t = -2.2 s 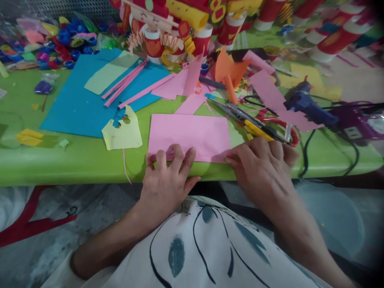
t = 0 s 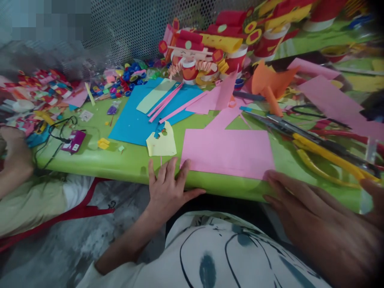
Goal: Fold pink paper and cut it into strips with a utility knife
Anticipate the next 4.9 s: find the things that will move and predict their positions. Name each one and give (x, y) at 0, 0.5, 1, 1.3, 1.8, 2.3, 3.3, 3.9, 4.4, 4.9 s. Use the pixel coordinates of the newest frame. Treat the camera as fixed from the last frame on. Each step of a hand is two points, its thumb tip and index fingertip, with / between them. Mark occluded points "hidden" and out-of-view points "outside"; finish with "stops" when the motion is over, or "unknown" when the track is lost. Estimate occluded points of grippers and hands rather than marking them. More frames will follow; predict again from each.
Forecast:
left hand: (203, 190)/(188, 160) (189, 179)/(194, 171) (185, 171)/(190, 174) (187, 170)/(188, 172) (185, 163)/(184, 169) (186, 163)/(181, 170) (209, 181)/(213, 168) (233, 194)/(236, 165) (223, 189)/(231, 163) (224, 190)/(232, 166)
right hand: (279, 202)/(260, 183) (273, 188)/(269, 179) (270, 184)/(259, 176) (275, 180)/(256, 174) (260, 168)/(257, 166) (261, 168)/(263, 165) (264, 170)/(256, 168) (275, 166)/(263, 162) (276, 168)/(268, 169) (265, 177)/(248, 164)

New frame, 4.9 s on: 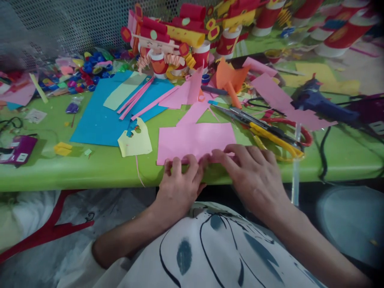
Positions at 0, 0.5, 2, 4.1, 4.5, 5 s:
pink rectangular paper sheet: (197, 142) (199, 144) (196, 144) (188, 141) (190, 140) (189, 137)
yellow and black utility knife: (264, 130) (264, 130) (264, 130) hidden (256, 171) (249, 172)
left hand: (199, 180)/(204, 157) (192, 183)/(192, 157) (187, 179)/(187, 161) (203, 163)/(207, 151) (202, 160)/(203, 162) (193, 156)/(196, 157)
right hand: (231, 163)/(217, 154) (235, 175)/(211, 160) (227, 173)/(231, 156) unknown

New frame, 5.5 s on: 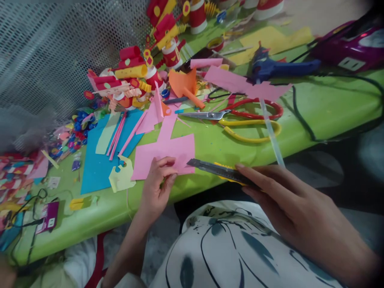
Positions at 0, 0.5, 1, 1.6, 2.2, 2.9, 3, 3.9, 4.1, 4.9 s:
yellow and black utility knife: (223, 172) (224, 180) (218, 176) (217, 176) (217, 175) (215, 176) (218, 179) (223, 177) (223, 177) (215, 176)
left hand: (173, 174)/(177, 174) (175, 170)/(181, 164) (171, 198)/(188, 171) (173, 202)/(188, 169) unknown
right hand: (248, 188)/(235, 165) (248, 194)/(235, 174) (245, 190)/(230, 171) unknown

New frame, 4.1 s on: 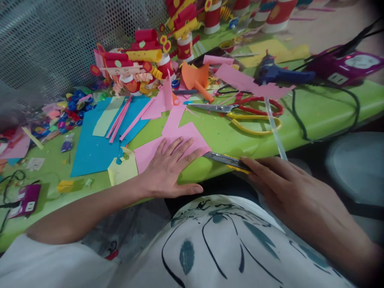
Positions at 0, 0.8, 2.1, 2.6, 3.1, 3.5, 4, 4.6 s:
pink rectangular paper sheet: (172, 146) hidden (186, 145) stops
yellow and black utility knife: (231, 162) (224, 161) (226, 163) (216, 167) (207, 171) (206, 168) (208, 165) (203, 167)
right hand: (251, 175)/(243, 159) (242, 172)/(232, 156) (243, 174)/(233, 158) (235, 176)/(224, 162) (225, 180)/(213, 165) (223, 177)/(213, 162) (225, 174)/(215, 159) (221, 176)/(211, 161)

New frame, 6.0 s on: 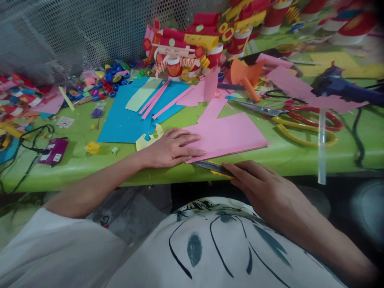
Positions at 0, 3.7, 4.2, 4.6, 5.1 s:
pink rectangular paper sheet: (222, 137) (210, 126) (210, 126) (210, 129) (209, 138)
yellow and black utility knife: (218, 170) (246, 137) (242, 124) (258, 117) (265, 111)
pale yellow paper scrap with cutouts: (149, 138) (145, 119) (149, 114) (144, 115) (144, 115)
left hand: (189, 158)/(204, 153) (109, 71)/(131, 66) (148, 99)/(149, 100) (188, 140)/(194, 127) (193, 168)/(194, 147)
right hand: (233, 177)/(221, 162) (258, 149)/(250, 128) (252, 135)/(257, 106) (269, 127)/(270, 115) (276, 121)/(280, 110)

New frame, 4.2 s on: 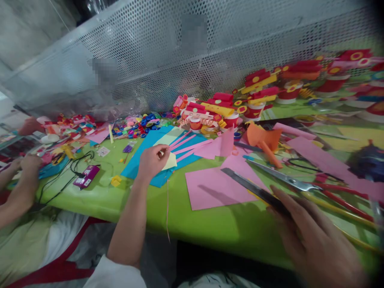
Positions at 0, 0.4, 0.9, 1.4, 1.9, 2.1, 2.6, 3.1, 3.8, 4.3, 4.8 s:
pink rectangular paper sheet: (223, 186) (225, 189) (224, 197) (229, 207) (226, 201) (224, 201) (226, 202) (227, 198) (231, 203) (233, 203) (235, 202)
yellow and black utility knife: (261, 194) (282, 187) (290, 182) (297, 192) (298, 196) stops
left hand: (170, 150)/(171, 149) (200, 197)/(208, 184) (203, 233)/(206, 205) (208, 236)/(206, 214) (206, 212)/(203, 215) (198, 207)/(199, 211) (194, 208)/(195, 214) (195, 204)/(189, 210) stops
right hand: (273, 212)/(274, 184) (295, 206)/(295, 190) (304, 200)/(308, 187) (294, 221)/(282, 207) (267, 228)/(254, 220) (268, 227)/(256, 223) (273, 225)/(260, 223) (272, 217)/(268, 220) (279, 229)/(272, 226) (280, 231)/(272, 228) (275, 221)/(281, 229)

